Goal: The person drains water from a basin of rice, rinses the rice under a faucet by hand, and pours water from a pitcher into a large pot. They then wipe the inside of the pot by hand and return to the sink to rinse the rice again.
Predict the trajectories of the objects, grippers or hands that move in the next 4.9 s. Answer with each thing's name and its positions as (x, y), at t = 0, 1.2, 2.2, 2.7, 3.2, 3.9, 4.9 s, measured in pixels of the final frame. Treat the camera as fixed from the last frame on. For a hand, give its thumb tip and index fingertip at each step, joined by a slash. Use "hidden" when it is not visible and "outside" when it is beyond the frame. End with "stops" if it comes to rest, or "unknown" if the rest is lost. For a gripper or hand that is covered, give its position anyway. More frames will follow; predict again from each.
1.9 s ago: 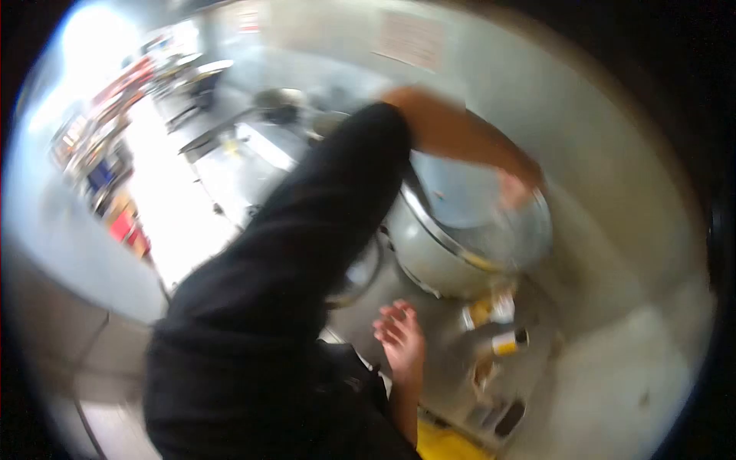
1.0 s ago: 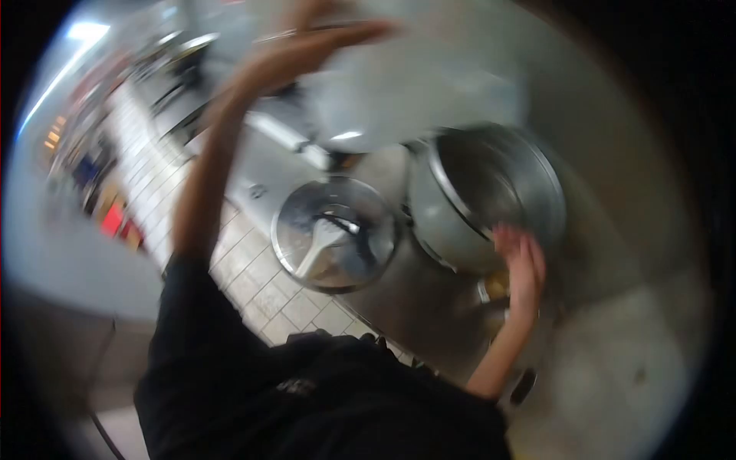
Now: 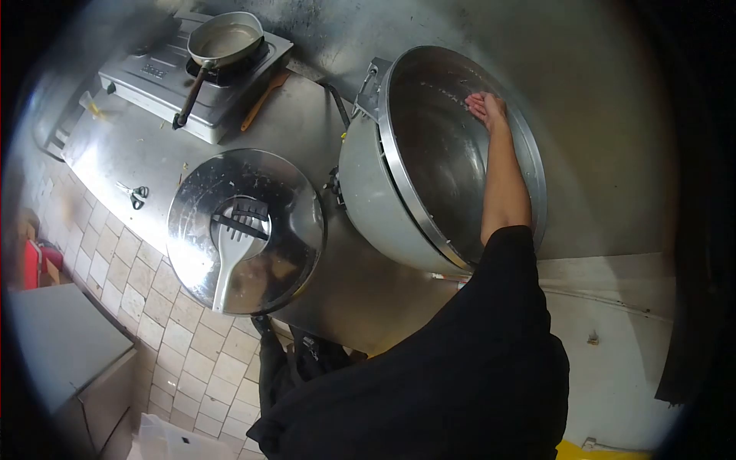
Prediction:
clear plastic pitcher: (175, 443) (177, 406) (344, 440) outside outside (514, 455) (529, 362)
left hand: outside/(165, 455) (170, 410)/(167, 411) (311, 439)/(290, 436) outside outside (503, 456)/(505, 450) (524, 363)/(527, 354)
right hand: (482, 91)/(471, 96) (83, 429)/(97, 422) outside outside outside outside/(519, 458) (516, 424)/(509, 425)

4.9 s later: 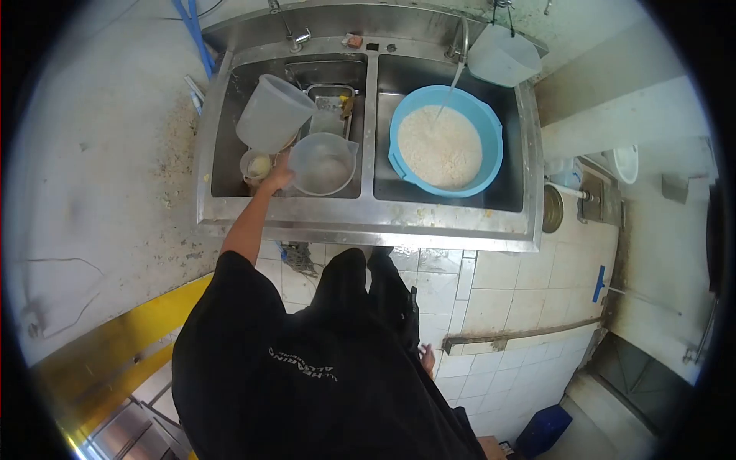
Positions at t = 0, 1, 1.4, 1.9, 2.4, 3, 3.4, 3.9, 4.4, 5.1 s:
clear plastic pitcher: (323, 164) (308, 166) (308, 166) (308, 166) (308, 166) (308, 166) (308, 166) (325, 163) stops
left hand: (293, 169)/(294, 150) (319, 38)/(317, 38) (403, 98)/(411, 104) (330, 71)/(338, 72) (281, 26)/(270, 22) (284, 12)/(284, 18) (293, 146)/(289, 144) (296, 150)/(296, 146) (303, 152)/(299, 148) (405, 145)/(392, 138)
right hand: (431, 343)/(425, 343) (438, 312)/(432, 316) (467, 285)/(461, 287) (521, 198)/(511, 202) (512, 220)/(502, 223) (495, 230)/(485, 233) (503, 248)/(493, 249) (492, 254)/(484, 256) (491, 257)/(485, 259) (460, 162)/(460, 155)

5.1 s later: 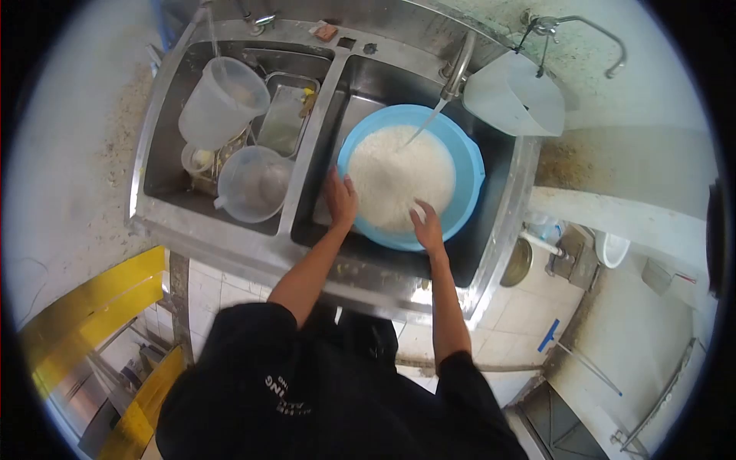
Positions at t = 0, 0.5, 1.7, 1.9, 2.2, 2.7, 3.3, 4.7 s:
right hand: (412, 211)/(417, 201) (392, 188)/(390, 174) (384, 191)/(383, 181) (385, 162)/(382, 152) (358, 201)/(360, 189) (390, 171)/(396, 160) (411, 171)/(439, 156) (418, 186)/(414, 191)

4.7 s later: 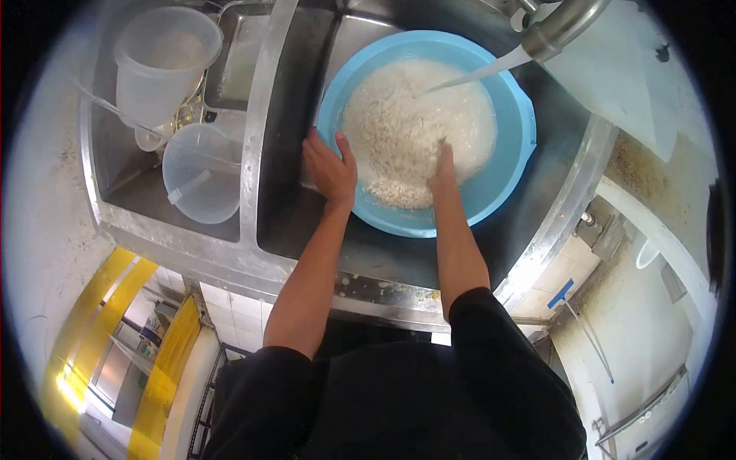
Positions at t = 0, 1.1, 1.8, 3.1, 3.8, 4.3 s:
right hand: (441, 141)/(436, 142) (426, 99)/(437, 93) (412, 149)/(403, 142) (389, 93)/(396, 92) (410, 124)/(419, 112) (454, 116)/(474, 104)

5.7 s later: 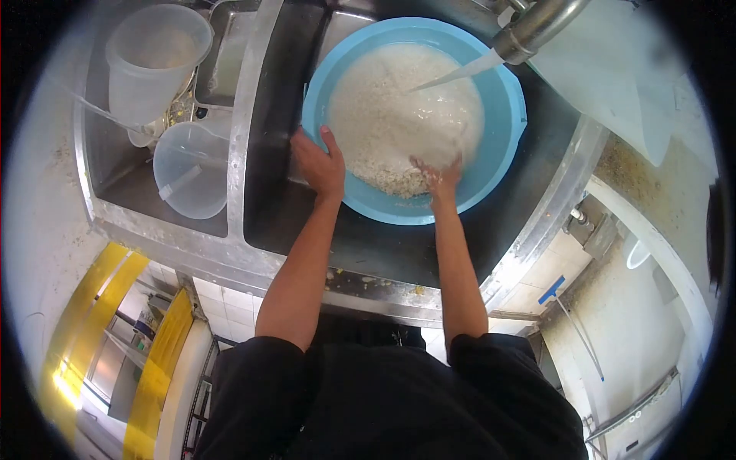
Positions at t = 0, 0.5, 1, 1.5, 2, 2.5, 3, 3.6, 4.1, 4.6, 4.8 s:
right hand: (432, 151)/(432, 138) (437, 104)/(424, 102) (415, 147)/(395, 144) (408, 102)/(401, 92) (389, 150)/(386, 143) (344, 123)/(341, 110) (412, 168)/(404, 146) (414, 142)/(416, 133) (400, 57)/(400, 62) (410, 156)/(402, 128) (408, 118)/(414, 98)

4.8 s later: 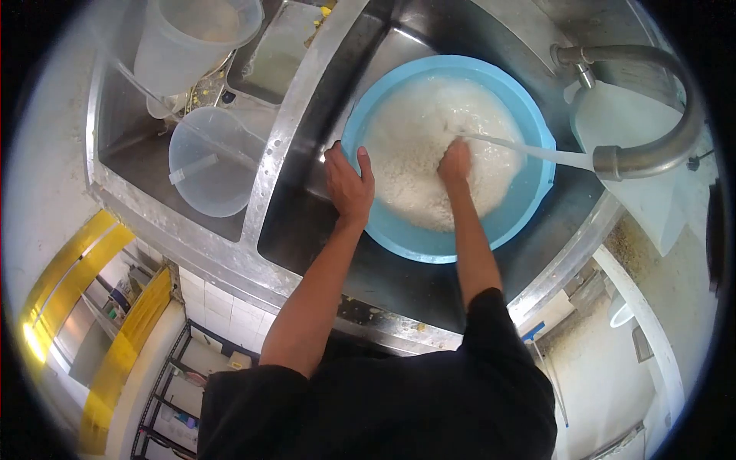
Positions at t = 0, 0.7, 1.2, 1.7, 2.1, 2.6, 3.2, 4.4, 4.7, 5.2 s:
right hand: (438, 152)/(447, 133) (481, 122)/(497, 112) (432, 178)/(437, 153) (498, 154)/(483, 148) (420, 202)/(448, 168) (466, 163)/(452, 160) (438, 182)/(422, 165) (426, 214)/(429, 191) (422, 161)/(436, 148) (463, 160)/(472, 140)

